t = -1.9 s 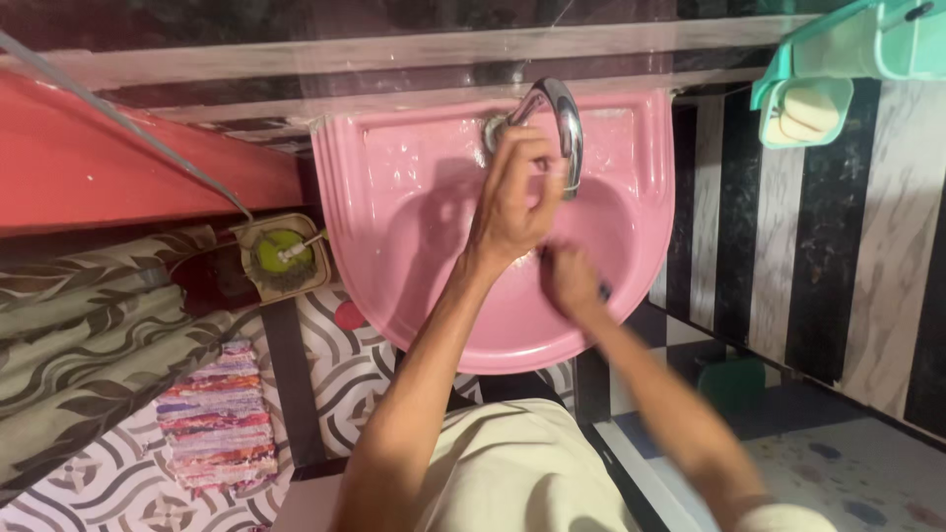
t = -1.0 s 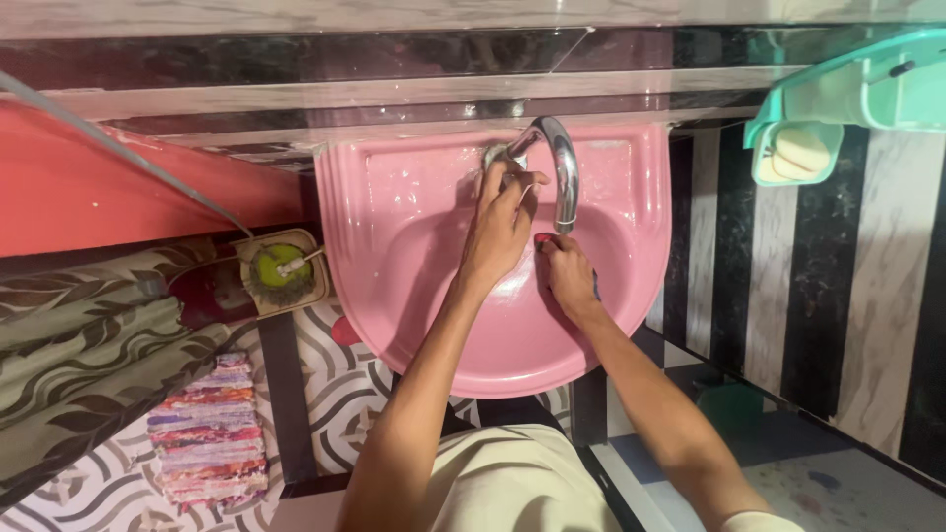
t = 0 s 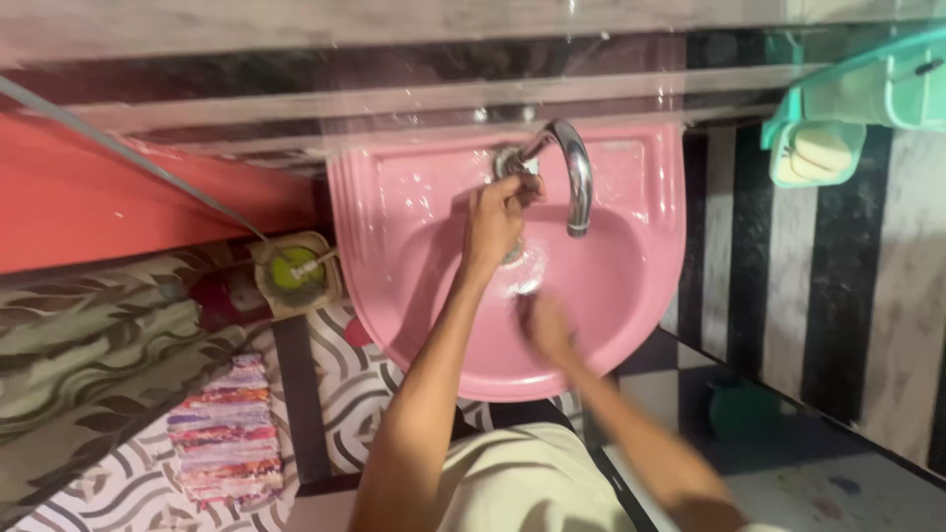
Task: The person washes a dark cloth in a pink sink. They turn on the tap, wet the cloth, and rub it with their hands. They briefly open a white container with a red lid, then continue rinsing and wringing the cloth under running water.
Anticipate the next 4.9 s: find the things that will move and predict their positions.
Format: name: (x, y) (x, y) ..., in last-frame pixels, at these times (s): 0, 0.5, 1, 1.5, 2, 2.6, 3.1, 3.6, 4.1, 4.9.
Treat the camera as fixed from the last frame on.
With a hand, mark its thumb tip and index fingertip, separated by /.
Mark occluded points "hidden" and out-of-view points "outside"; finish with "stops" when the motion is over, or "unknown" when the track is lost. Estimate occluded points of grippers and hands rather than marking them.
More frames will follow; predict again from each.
dark blue cloth with red patch: (538, 318) (574, 269) (556, 304) (552, 262) (502, 271) (438, 283) (468, 323) (494, 312) stops
left hand: (509, 196)/(536, 180) (507, 203)/(525, 192) (510, 201)/(535, 190) (517, 204)/(538, 191) (518, 206)/(540, 192) (517, 203)/(540, 189) (519, 205)/(540, 195) (512, 211)/(519, 199) (520, 202)/(539, 187) (611, 238)/(623, 253)
right hand: (518, 295)/(518, 298) (555, 257)/(554, 258) (545, 284)/(545, 291) (542, 246)/(541, 246) (466, 261)/(469, 247) (437, 285)/(438, 290) (450, 312)/(448, 305) (541, 208)/(547, 216) (566, 215)/(569, 225) (644, 321)/(645, 283)

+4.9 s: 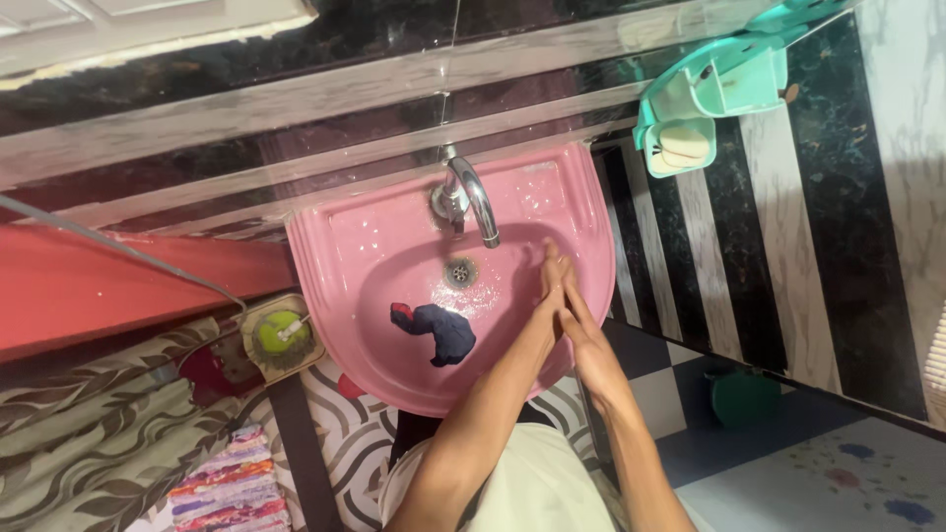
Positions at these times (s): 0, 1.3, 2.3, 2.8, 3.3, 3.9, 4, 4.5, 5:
dark blue cloth with red patch: (440, 331) (440, 331) (421, 326) (417, 312) (457, 320) (422, 325) (421, 307) (426, 329) (426, 312)
left hand: (547, 247)/(565, 258) (460, 264)/(456, 273) (435, 223)/(448, 220) (438, 222)/(450, 216) (417, 223)/(419, 214) (348, 260)/(347, 258) (344, 257)/(343, 256) (330, 253)/(328, 253) (334, 263)/(332, 263)
right hand: (567, 314)/(566, 280) (456, 311)/(451, 302) (417, 332)/(419, 318) (402, 295)/(410, 285) (416, 315)/(418, 311) (390, 323)/(392, 313) (397, 310)/(398, 300) (391, 336)/(396, 332) (391, 310)/(401, 319)

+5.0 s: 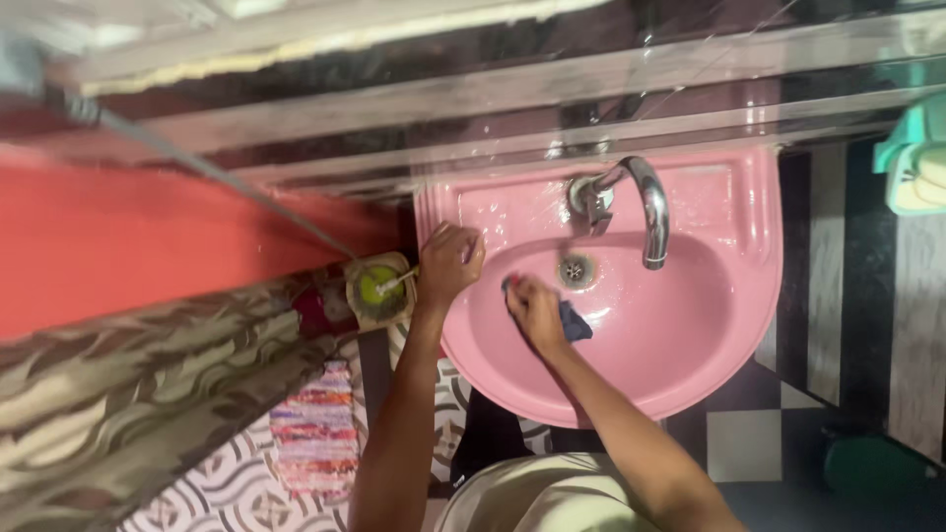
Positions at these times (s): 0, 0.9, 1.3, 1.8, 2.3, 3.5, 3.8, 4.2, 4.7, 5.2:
dark blue cloth with red patch: (553, 313) (547, 315) (526, 319) (537, 300) (550, 267) (515, 274) (507, 270) (522, 268) stops
left hand: (477, 243)/(476, 244) (472, 242)/(470, 243) (482, 240)/(481, 240) (490, 240)/(488, 239) (484, 235)/(486, 237) (468, 230)/(473, 222) (467, 231)/(468, 218) stops
right hand: (509, 298)/(516, 310) (507, 296)/(509, 288) (509, 290)/(514, 284) (535, 266)/(539, 258) (535, 244)/(542, 233) (508, 257)/(508, 243) (494, 237)/(495, 229) (474, 237)/(475, 214) stops

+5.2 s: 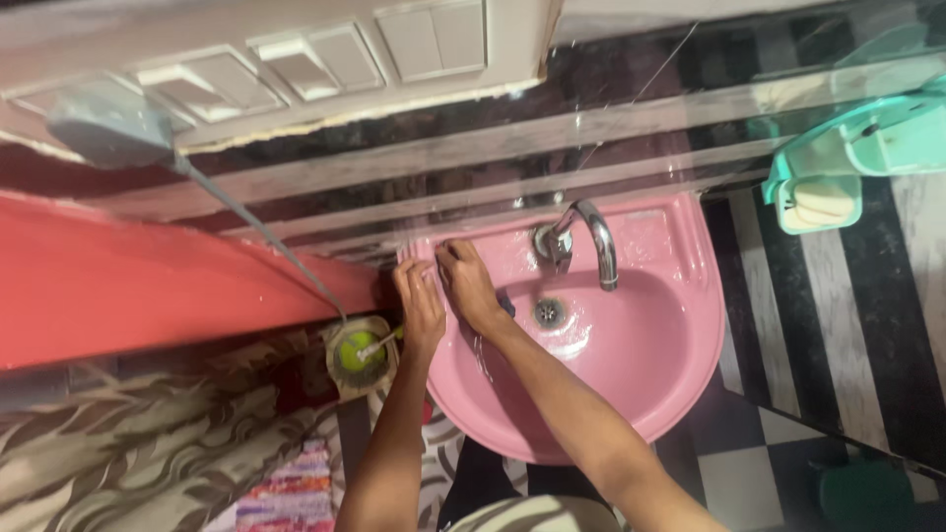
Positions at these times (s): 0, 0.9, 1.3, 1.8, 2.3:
dark blue cloth with red patch: (491, 297) (486, 297) (485, 304) (510, 298) (501, 303)
right hand: (444, 272)/(437, 254) (442, 276)/(436, 260) (479, 271)/(473, 266) (461, 263)/(459, 248) (484, 274)/(480, 255)

